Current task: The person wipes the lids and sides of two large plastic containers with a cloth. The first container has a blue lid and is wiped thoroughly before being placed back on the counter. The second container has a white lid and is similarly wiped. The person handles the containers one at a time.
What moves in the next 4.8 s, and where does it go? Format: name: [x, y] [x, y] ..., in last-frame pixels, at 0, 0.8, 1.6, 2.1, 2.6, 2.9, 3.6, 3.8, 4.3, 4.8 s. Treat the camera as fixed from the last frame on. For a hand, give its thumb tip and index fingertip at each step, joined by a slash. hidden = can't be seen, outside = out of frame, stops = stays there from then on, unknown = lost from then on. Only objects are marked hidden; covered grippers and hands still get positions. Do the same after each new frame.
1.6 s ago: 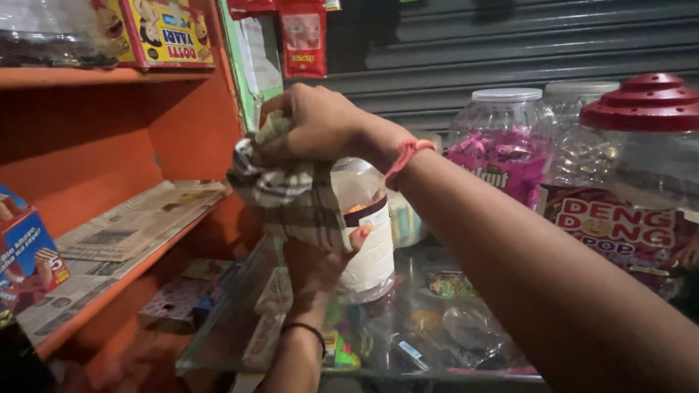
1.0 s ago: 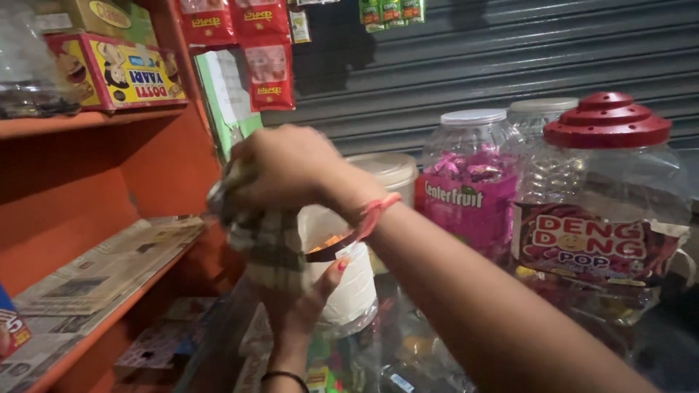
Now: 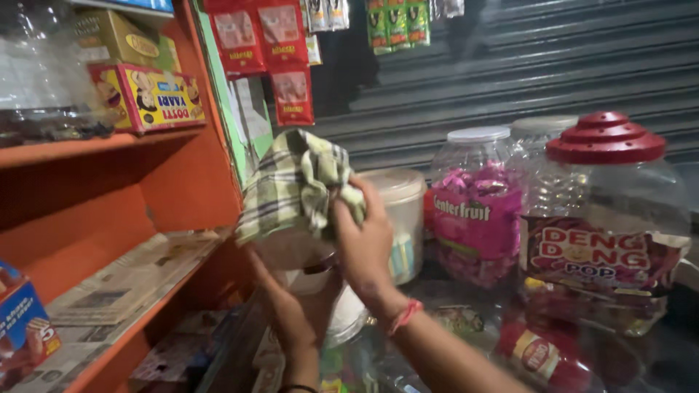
clear plastic jar with blue lid and white label: [317, 267] [199, 226] [128, 223] [59, 239] [56, 250] stops
green and white checked cloth: [300, 186] [277, 240] [219, 290] [234, 297] [272, 286] [311, 295] [225, 181] [295, 144] [317, 218] [341, 215]
translucent plastic tub with white lid: [393, 224] [393, 224] [393, 224] [393, 224] [393, 224] [374, 228] [346, 270] [345, 267] [361, 270] [363, 279]
left hand: [335, 271]/[247, 249] [246, 235]/[142, 218] [175, 230]/[60, 223] [94, 246]/[49, 209] [263, 258]/[260, 249] [320, 314]/[291, 302] [220, 175]/[220, 206] [287, 135]/[257, 116] [379, 198]/[355, 204] [387, 185]/[374, 183]
right hand: [339, 198]/[348, 177] [302, 245]/[290, 249] [267, 282]/[260, 280] [271, 279]/[265, 276] [288, 246]/[291, 239] [334, 208]/[349, 168] [363, 272]/[351, 227] [370, 258]/[377, 177] [400, 230]/[386, 178] [414, 204]/[390, 185]

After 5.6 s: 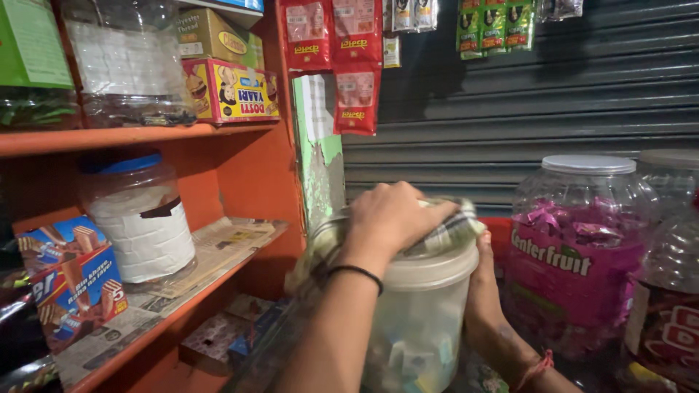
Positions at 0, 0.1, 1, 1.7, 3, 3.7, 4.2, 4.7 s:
green and white checked cloth: [410, 231] [413, 235] [390, 227] [391, 225] [405, 232] [402, 229] [406, 232] [394, 231]
left hand: [454, 209]/[418, 208] [474, 215]/[448, 214] [430, 200]/[392, 211] [423, 194]/[388, 209] [449, 203]/[416, 211] [440, 200]/[403, 206] [456, 205]/[422, 204] [434, 198]/[397, 207]

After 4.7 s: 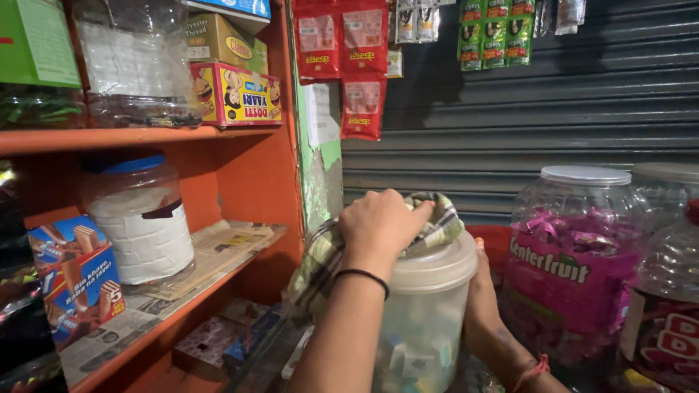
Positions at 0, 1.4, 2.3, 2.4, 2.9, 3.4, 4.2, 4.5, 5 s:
green and white checked cloth: [393, 235] [432, 246] [355, 273] [355, 276] [362, 268] [396, 245] [358, 248] [361, 289] [401, 292]
translucent plastic tub with white lid: [417, 311] [435, 325] [449, 329] [452, 330] [464, 341] [473, 343] [476, 338] [471, 359] [481, 362]
left hand: [433, 203]/[396, 212] [489, 231]/[450, 208] [447, 221]/[432, 215] [449, 223]/[432, 218] [468, 224]/[457, 214] [468, 218]/[445, 206] [474, 218]/[446, 198] [474, 245]/[452, 227] [468, 268]/[451, 257]
right hand: [482, 245]/[445, 241] [512, 230]/[473, 249] [461, 218]/[453, 214] [457, 215]/[453, 215] [483, 201]/[495, 217] [473, 201]/[477, 208] [474, 198]/[491, 206] [464, 215]/[491, 238] [472, 249]/[495, 288]

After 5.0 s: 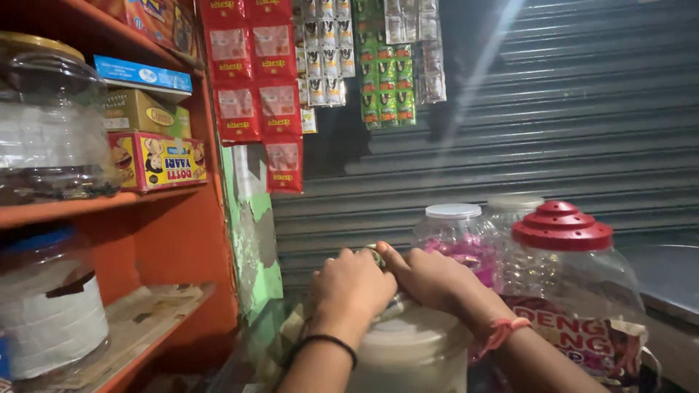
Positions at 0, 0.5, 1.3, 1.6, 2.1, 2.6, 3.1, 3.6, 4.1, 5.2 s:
green and white checked cloth: [328, 300] [316, 275] [310, 281] [308, 283] [312, 279] [313, 281] [382, 272] [293, 300] [339, 272] [399, 272]
left hand: [383, 268]/[370, 261] [381, 238]/[372, 233] [383, 233]/[373, 227] [383, 234]/[373, 228] [383, 235]/[374, 228] [382, 233]/[374, 225] [402, 246]/[396, 239] [384, 230]/[357, 231] [397, 236]/[378, 232] [414, 248]/[402, 256]
right hand: [386, 252]/[410, 284] [385, 216]/[412, 255] [382, 211]/[403, 242] [383, 211]/[409, 245] [387, 212]/[408, 247] [386, 216]/[393, 246] [387, 201]/[386, 233] [386, 195]/[394, 215] [388, 194]/[394, 224] [416, 176]/[401, 219]

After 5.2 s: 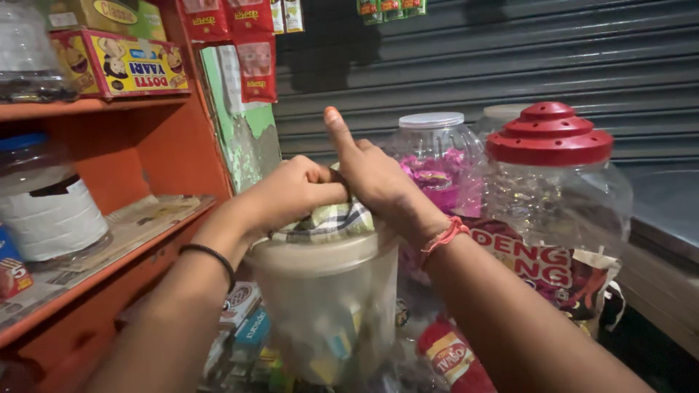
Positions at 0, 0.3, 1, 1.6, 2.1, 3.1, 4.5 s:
green and white checked cloth: [325, 218] [326, 154] [321, 207] [338, 206] [356, 214] [349, 232] [317, 204]
translucent plastic tub with white lid: [328, 297] [332, 286] [328, 290] [336, 289] [344, 287] [338, 297] [336, 281]
left hand: [340, 194]/[334, 203] [311, 112]/[321, 137] [338, 193]/[322, 185] [353, 190]/[347, 188] [370, 196]/[365, 205] [372, 211]/[364, 214] [328, 186]/[299, 183]
right hand: [335, 115]/[349, 165] [385, 116]/[361, 148] [388, 199]/[371, 159] [398, 198]/[381, 160] [401, 197]/[382, 156] [404, 193]/[399, 151] [400, 185]/[409, 152]

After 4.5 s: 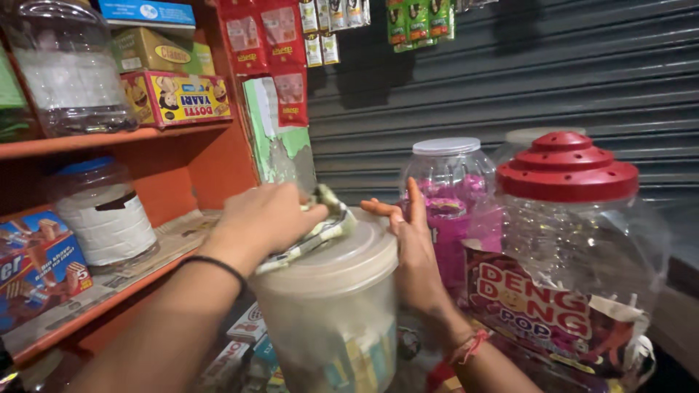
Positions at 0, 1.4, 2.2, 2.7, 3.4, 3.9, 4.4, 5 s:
green and white checked cloth: [317, 227] [362, 238] [361, 256] [317, 227] [361, 234] [325, 220] [342, 223] [352, 218]
translucent plastic tub with white lid: [330, 306] [334, 310] [338, 310] [325, 291] [336, 290] [341, 272] [352, 278] [387, 263]
left hand: [326, 211]/[303, 206] [376, 219]/[364, 208] [383, 234]/[378, 223] [327, 210]/[307, 206] [378, 212]/[375, 199] [331, 194]/[309, 205] [359, 199]/[350, 201] [352, 190]/[329, 202]
right hand: [397, 212]/[413, 177] [404, 213]/[404, 178] [412, 218]/[405, 182] [398, 222]/[401, 183] [411, 217]/[415, 186] [394, 224]/[397, 186] [401, 225]/[397, 190] [426, 232]/[412, 199]

